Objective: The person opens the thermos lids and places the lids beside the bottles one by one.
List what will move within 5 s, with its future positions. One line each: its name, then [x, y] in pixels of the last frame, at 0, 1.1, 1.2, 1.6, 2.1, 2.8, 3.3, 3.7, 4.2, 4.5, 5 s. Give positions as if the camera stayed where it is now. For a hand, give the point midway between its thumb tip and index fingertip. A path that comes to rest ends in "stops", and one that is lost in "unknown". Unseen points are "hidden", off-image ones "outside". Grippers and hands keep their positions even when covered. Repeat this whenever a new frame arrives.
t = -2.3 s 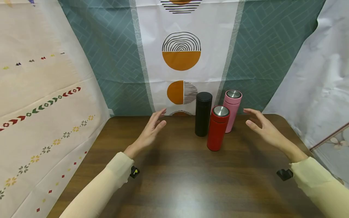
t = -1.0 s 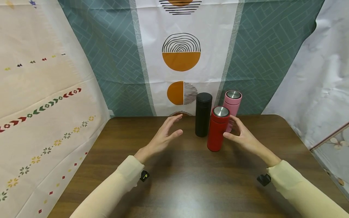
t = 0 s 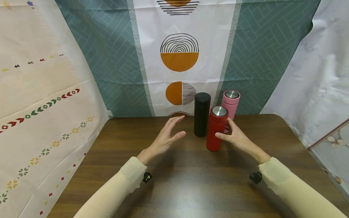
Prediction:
red thermos bottle: [215, 134] [212, 135] [210, 136] [199, 140] [191, 144] stops
red thermos lid with steel top: [219, 114] [215, 115] [212, 116] [200, 119] [191, 125] stops
left hand: [184, 124] [187, 120] [186, 118] [183, 115] [186, 118] [191, 125] stops
right hand: [217, 125] [210, 125] [207, 126] [196, 130] [188, 133] [186, 137] stops

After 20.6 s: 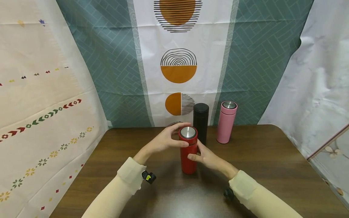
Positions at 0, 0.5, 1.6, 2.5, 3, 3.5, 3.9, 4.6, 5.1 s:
red thermos bottle: [189, 157] [189, 157] [189, 157] [189, 157] [189, 157] [189, 156] [189, 156] [189, 156] [196, 153]
red thermos lid with steel top: [188, 135] [188, 135] [188, 135] [187, 134] [186, 131] [180, 127] [175, 126] stops
left hand: [188, 134] [188, 135] [188, 135] [189, 134] [188, 131] [181, 126] [176, 125] [174, 126] [173, 127]
right hand: [186, 146] [186, 146] [185, 146] [186, 146] [186, 145] [187, 144] [186, 144] [186, 145] [192, 143]

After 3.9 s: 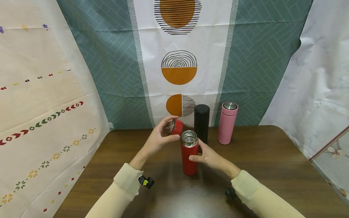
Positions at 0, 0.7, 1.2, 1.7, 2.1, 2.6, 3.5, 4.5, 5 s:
red thermos bottle: [190, 157] [190, 157] [197, 154] [205, 148] [217, 146] [230, 145] [259, 141] [275, 134] [275, 134]
red thermos lid with steel top: [176, 127] [172, 127] [173, 128] [181, 132] [189, 136] [202, 141] [232, 143] [252, 141] [250, 142]
left hand: [177, 126] [175, 127] [174, 128] [177, 132] [184, 138] [201, 139] [232, 143] [252, 141] [250, 143]
right hand: [187, 145] [187, 146] [193, 144] [201, 139] [214, 137] [228, 137] [259, 131] [276, 125] [276, 125]

